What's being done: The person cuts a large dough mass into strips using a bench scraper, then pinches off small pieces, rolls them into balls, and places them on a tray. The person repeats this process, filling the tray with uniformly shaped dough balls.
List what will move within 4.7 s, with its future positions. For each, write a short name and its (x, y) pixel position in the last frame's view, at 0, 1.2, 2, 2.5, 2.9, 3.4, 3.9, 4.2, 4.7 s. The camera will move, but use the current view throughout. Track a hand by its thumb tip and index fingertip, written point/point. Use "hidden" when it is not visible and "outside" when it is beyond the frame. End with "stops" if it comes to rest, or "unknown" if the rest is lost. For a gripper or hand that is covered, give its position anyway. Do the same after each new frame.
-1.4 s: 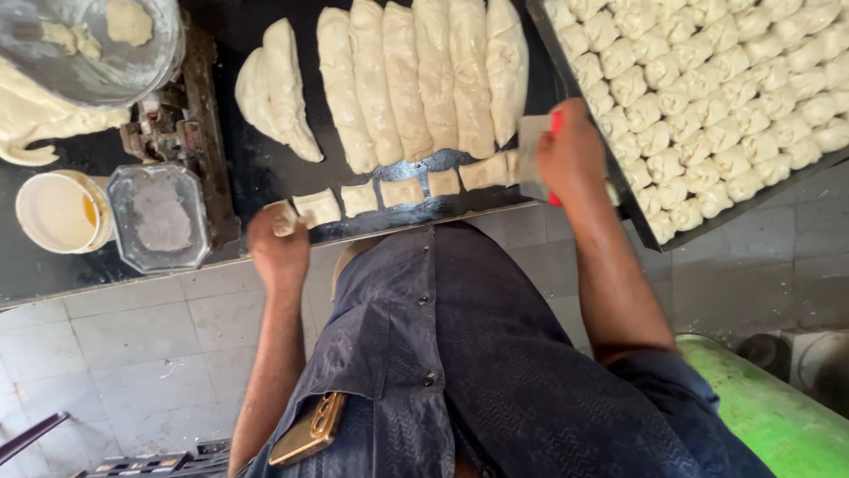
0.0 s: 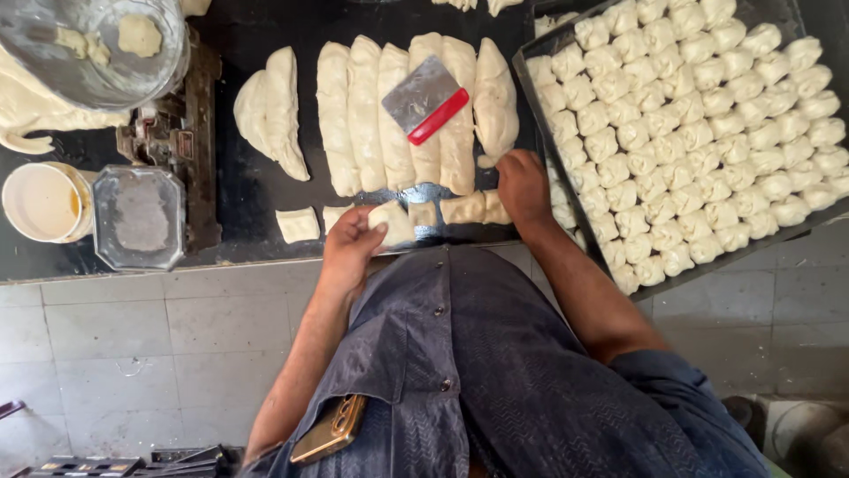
small dough piece: (390, 223) (444, 200) (465, 232) (480, 224) (498, 206) (605, 139) outside (815, 32) hidden
small dough piece: (297, 224) (297, 224) (297, 224) (297, 224) (297, 224) (297, 224) (297, 224) (335, 204) (329, 237)
left hand: (385, 226)/(385, 211) (440, 205)/(444, 185) (475, 217)/(467, 218) (478, 243)/(484, 194) (475, 202)/(492, 188) (447, 189)/(456, 173) (397, 199)/(401, 192) (334, 208)/(316, 194) (329, 235)/(312, 233)
right hand: (505, 168)/(506, 165) (454, 218)/(452, 211) (520, 264)/(518, 257) (498, 216)/(503, 220) (497, 240)/(503, 221) (610, 147)/(624, 120) outside (774, 78)/(774, 71) (535, 185)/(537, 177)

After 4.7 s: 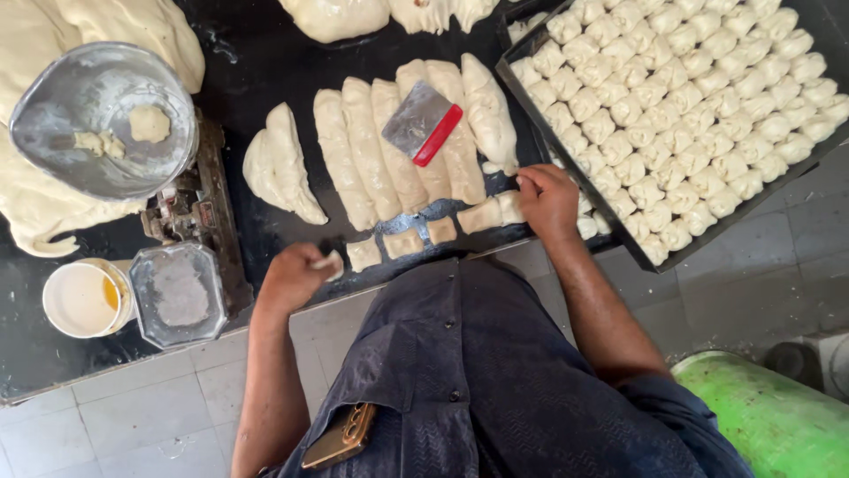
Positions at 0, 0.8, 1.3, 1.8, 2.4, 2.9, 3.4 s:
small dough piece: (329, 266) (397, 225) (421, 218) (414, 222) (434, 211) (573, 97) hidden
left hand: (333, 264)/(317, 265) (410, 221)/(415, 200) (433, 229)/(426, 198) (423, 230)/(423, 186) (427, 205)/(438, 187) (390, 206)/(392, 193) (356, 216)/(356, 212)
right hand: (520, 175)/(520, 167) (427, 231)/(418, 220) (434, 209)/(439, 199) (466, 177)/(465, 175) (439, 229)/(433, 210) (558, 116)/(578, 84) unknown

